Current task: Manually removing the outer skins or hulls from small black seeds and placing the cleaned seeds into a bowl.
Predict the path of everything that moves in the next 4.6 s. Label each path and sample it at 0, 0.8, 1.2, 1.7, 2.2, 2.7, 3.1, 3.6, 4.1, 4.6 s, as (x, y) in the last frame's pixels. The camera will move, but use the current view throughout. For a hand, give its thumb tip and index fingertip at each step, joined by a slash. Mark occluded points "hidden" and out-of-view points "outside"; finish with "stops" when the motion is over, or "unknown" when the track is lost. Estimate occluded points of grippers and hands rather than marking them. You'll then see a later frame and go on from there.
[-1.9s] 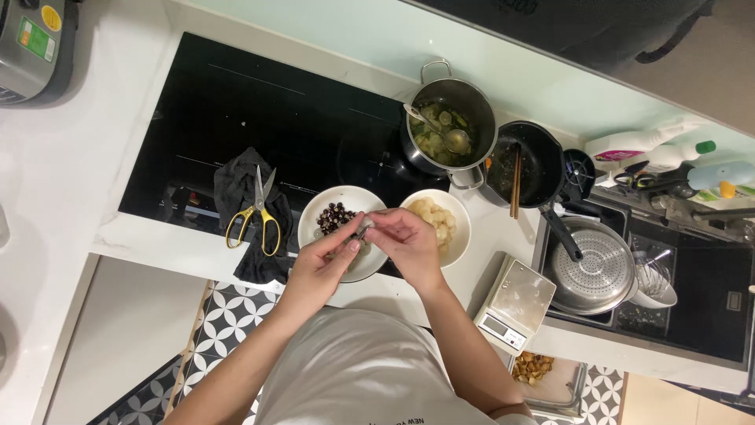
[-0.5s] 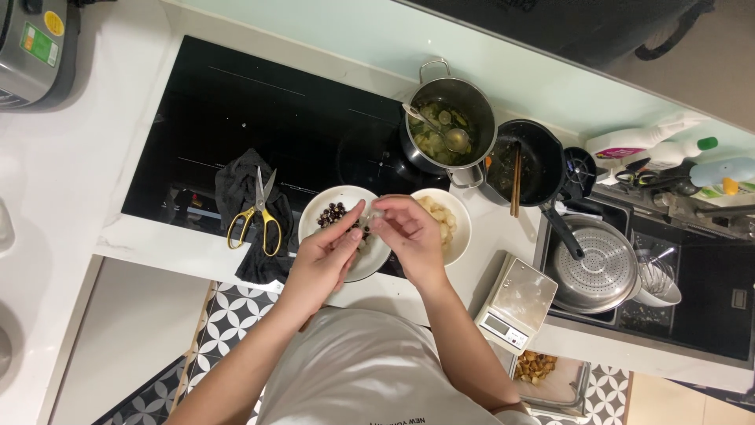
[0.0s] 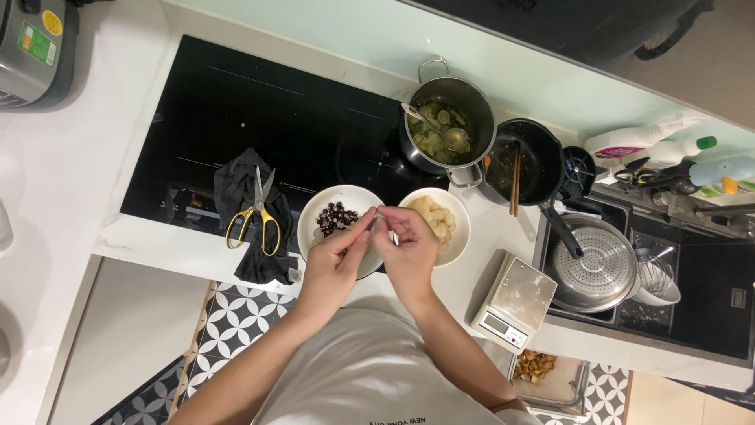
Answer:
small knife with wooden handle: (367, 228) (359, 230) (365, 222) (367, 226) (361, 226) (360, 234) (340, 239) (341, 231) (352, 230) (361, 223)
translucent peeled longan: hidden hidden hidden hidden hidden hidden hidden (354, 226) (366, 217) (369, 215)
left hand: (368, 237)/(373, 211) (367, 240)/(374, 208) (366, 232)/(372, 208) (369, 237)/(374, 211) (359, 237)/(366, 207) (361, 241)/(367, 216) (338, 242)/(329, 230) (338, 240)/(337, 228) (354, 239)/(359, 211) (363, 234)/(362, 205)
right hand: (379, 224)/(382, 210) (383, 223)/(380, 206) (381, 218)/(380, 203) (380, 224)/(378, 210) (377, 223)/(372, 212) (370, 221)/(366, 222) (428, 222)/(437, 210) (358, 231)/(356, 218) (370, 228)/(367, 208) (370, 221)/(371, 213)

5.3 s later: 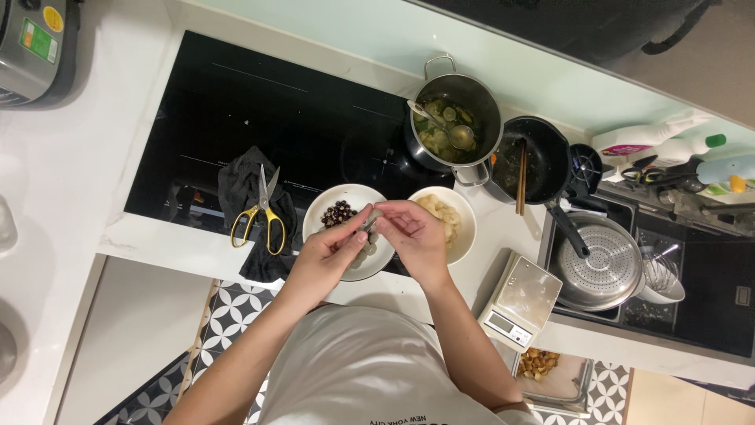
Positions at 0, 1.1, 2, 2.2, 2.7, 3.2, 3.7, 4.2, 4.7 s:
small knife with wooden handle: (362, 227) (366, 224) (371, 222) (370, 224) (369, 225) (363, 227) (370, 232) (377, 241) (368, 232)
translucent peeled longan: (375, 216) (378, 215) (384, 215) (386, 216) (382, 219) (379, 217) (384, 224) (387, 235) (380, 227)
left hand: (364, 238)/(370, 211) (370, 235)/(376, 207) (371, 233)/(376, 206) (369, 231)/(378, 209) (369, 234)/(376, 209) (366, 235)/(373, 207) (371, 243)/(378, 218) (374, 252)/(384, 228) (366, 242)/(372, 216)
right hand: (379, 223)/(379, 207) (383, 219)/(380, 207) (380, 221)/(382, 206) (384, 220)/(389, 205) (383, 224)/(383, 208) (383, 221)/(380, 202) (385, 233)/(385, 215) (384, 245)/(389, 228) (383, 238)/(385, 220)

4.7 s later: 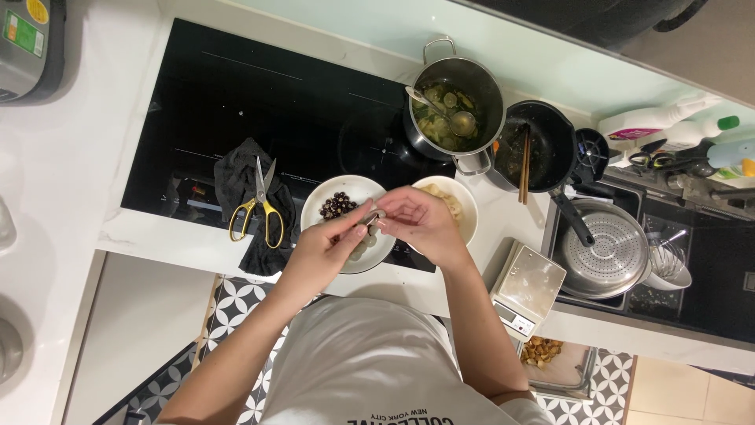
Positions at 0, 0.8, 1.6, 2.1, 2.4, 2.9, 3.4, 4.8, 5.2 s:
small knife with wooden handle: (366, 221) (363, 226) (353, 218) (357, 219) (363, 222) (342, 217) (334, 209) (357, 221) (364, 216)
translucent peeled longan: (377, 215) (371, 221) (361, 215) (368, 212) (370, 214) hidden hidden hidden hidden
left hand: (363, 231)/(369, 204) (357, 236)/(370, 207) (351, 227)/(356, 205) (356, 226)/(361, 198) (360, 234)/(365, 201) (346, 224)/(332, 210) (334, 221)/(330, 215) (359, 229)/(365, 198) (364, 227)/(365, 200)
right hand: (381, 227)/(382, 208) (375, 212)/(371, 212) (368, 214)/(365, 208) (371, 208)/(370, 203) (374, 207)/(370, 202) (416, 201)/(419, 192) (346, 236)/(343, 222) (372, 219)/(373, 201) (370, 215)/(374, 207)

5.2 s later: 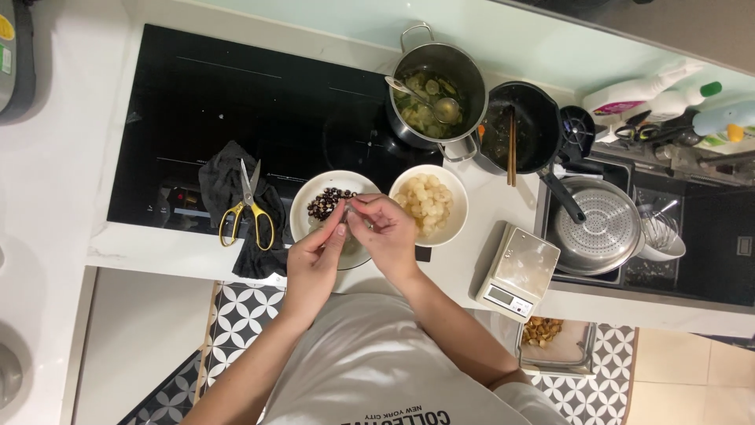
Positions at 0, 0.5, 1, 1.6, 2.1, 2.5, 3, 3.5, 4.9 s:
small knife with wooden handle: (343, 218) (339, 214) (335, 220) (320, 210) (344, 219) (345, 217) (341, 221) (340, 213) (333, 214)
left hand: (344, 230)/(343, 202) (338, 226)/(340, 201) (335, 231)/(340, 200) (326, 220)/(321, 191) (346, 234)/(352, 202) (344, 227)/(347, 203) (346, 229)/(348, 197) (337, 220)/(346, 201) (338, 221)/(328, 204)
right hand: (351, 217)/(354, 209) (351, 212)/(353, 206) (351, 220)/(352, 200) (365, 202)/(359, 185) (362, 218)/(356, 201) (357, 213)/(355, 201) (361, 215)/(356, 200) stops

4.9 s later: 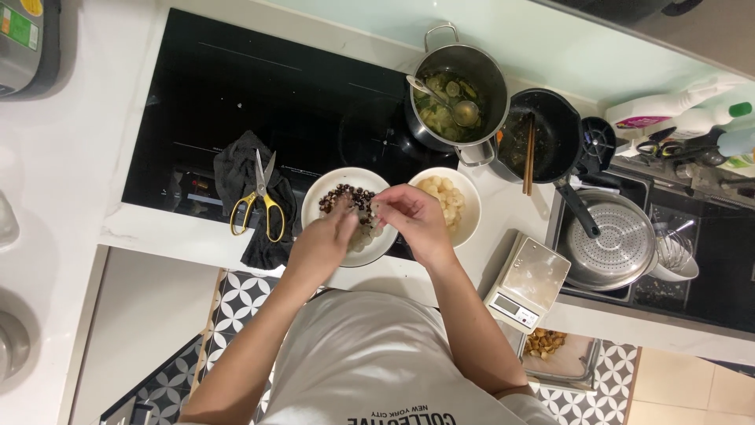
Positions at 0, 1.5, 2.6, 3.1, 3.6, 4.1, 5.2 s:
small knife with wooden handle: (349, 209) hidden (302, 201) (350, 217) (357, 215) stops
translucent peeled longan: (377, 210) (358, 222) hidden hidden hidden hidden hidden
left hand: (354, 216)/(345, 199) (366, 230)/(350, 225) (324, 210)/(308, 220) (349, 228)/(353, 198) (356, 224)/(360, 198) (356, 226)/(360, 196) (364, 228)/(366, 194)
right hand: (381, 209)/(378, 199) (364, 223)/(361, 214) (334, 234)/(326, 217) (372, 213)/(365, 195) (368, 215)/(367, 206) (373, 216)/(372, 187) (380, 211)/(376, 194)

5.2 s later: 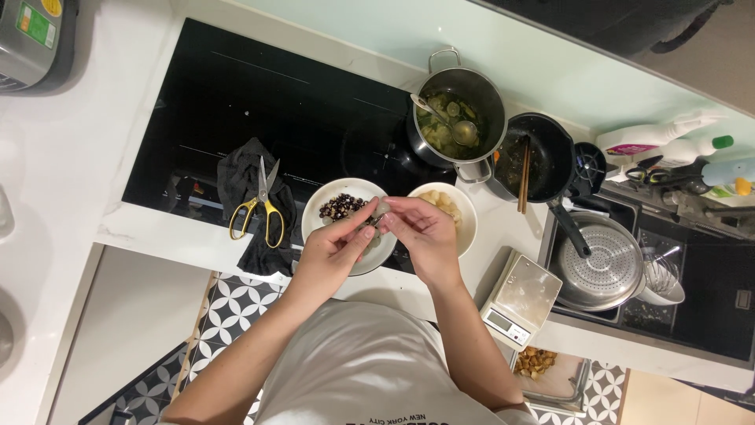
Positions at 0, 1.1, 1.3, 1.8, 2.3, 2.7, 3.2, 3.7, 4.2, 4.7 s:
small knife with wooden handle: (368, 221) (372, 221) (372, 222) (365, 215) (374, 224) (370, 227) (333, 225) (325, 214) (343, 223) (368, 232)
translucent peeled longan: hidden hidden hidden hidden hidden hidden hidden hidden (363, 218) (381, 220)
left hand: (372, 234)/(376, 201) (375, 235)/(377, 204) (373, 233)/(376, 208) (369, 227)/(370, 198) (374, 234)/(381, 210) (369, 236)/(375, 205) (338, 225)/(326, 237) (323, 217)/(321, 235) (344, 232)/(350, 209) (367, 246)/(370, 215)
right hand: (388, 218)/(386, 201) (387, 219)/(384, 202) (386, 220)/(384, 205) (384, 217)/(382, 198) (382, 227)/(385, 207) (384, 223)/(381, 213) (425, 223)/(443, 211) (343, 241)/(334, 222) (372, 222)/(363, 208) (384, 230)/(384, 212)

